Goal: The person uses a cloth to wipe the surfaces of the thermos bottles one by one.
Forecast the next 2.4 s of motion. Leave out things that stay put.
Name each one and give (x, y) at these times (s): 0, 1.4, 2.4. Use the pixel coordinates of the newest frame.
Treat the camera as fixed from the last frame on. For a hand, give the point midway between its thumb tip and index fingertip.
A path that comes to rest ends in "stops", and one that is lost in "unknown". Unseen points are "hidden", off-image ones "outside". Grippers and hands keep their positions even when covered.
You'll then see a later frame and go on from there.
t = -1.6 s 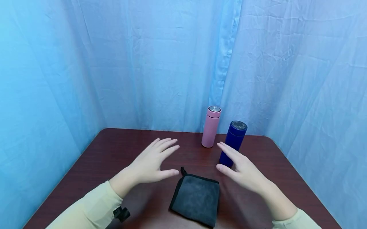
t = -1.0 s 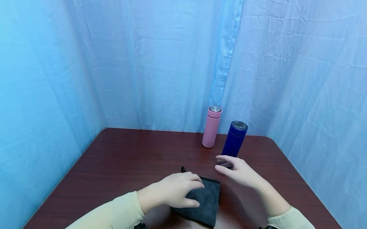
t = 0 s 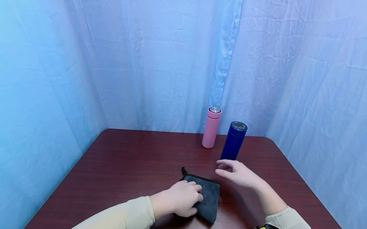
dark gray cloth: (204, 200) (181, 149) (189, 148)
left hand: (198, 206) (177, 138) (186, 137)
right hand: (217, 166) (248, 130) (237, 133)

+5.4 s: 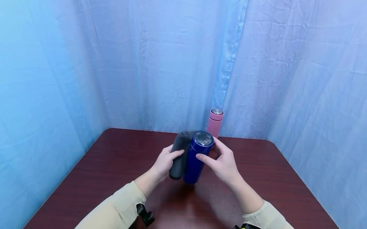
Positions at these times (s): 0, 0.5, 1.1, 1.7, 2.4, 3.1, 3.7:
dark gray cloth: (181, 157) (182, 154) (179, 160) (183, 166) (183, 168) (194, 163) (194, 177)
dark blue thermos bottle: (197, 158) (197, 159) (199, 162) (201, 160) (203, 160) (206, 158) (208, 154)
left hand: (187, 149) (186, 146) (184, 149) (190, 157) (192, 162) (193, 168) (193, 186)
right hand: (201, 146) (201, 147) (203, 149) (205, 145) (207, 143) (211, 140) (214, 138)

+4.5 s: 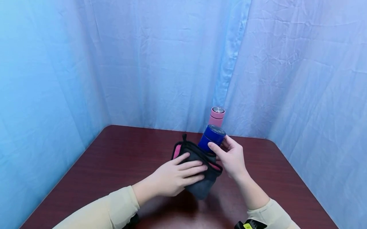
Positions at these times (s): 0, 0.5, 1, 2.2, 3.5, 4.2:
dark gray cloth: (197, 169) (194, 168) (191, 166) (179, 162) (182, 159) (185, 154)
dark blue thermos bottle: (208, 148) (209, 153) (204, 159) (199, 159) (202, 158) (199, 163)
left hand: (197, 181) (190, 174) (193, 163) (188, 151) (191, 148) (192, 147)
right hand: (213, 138) (212, 141) (210, 142) (204, 146) (207, 144) (204, 146)

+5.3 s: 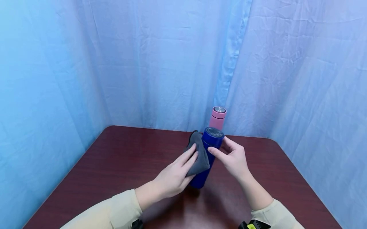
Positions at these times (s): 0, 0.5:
dark gray cloth: (198, 156) (193, 168)
dark blue thermos bottle: (209, 158) (212, 151)
left hand: (197, 163) (196, 180)

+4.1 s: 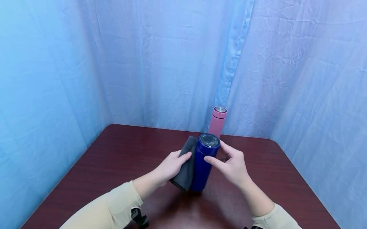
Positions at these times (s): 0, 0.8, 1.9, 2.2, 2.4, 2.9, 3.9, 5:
dark gray cloth: (185, 165) (183, 161) (186, 164) (188, 156) (188, 152) (192, 151) (196, 154) (201, 158)
dark blue thermos bottle: (204, 163) (203, 162) (205, 160) (205, 161) (201, 164) (204, 163) (208, 159) (216, 146)
left hand: (194, 152) (194, 146) (197, 151) (194, 144) (194, 142) (197, 142) (201, 152) (202, 171)
right hand: (209, 149) (210, 150) (212, 147) (210, 147) (207, 149) (210, 148) (216, 142) (218, 140)

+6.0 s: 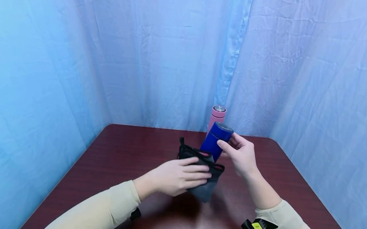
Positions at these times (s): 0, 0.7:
dark gray cloth: (201, 171) (198, 157)
dark blue thermos bottle: (213, 146) (207, 159)
left hand: (201, 182) (198, 155)

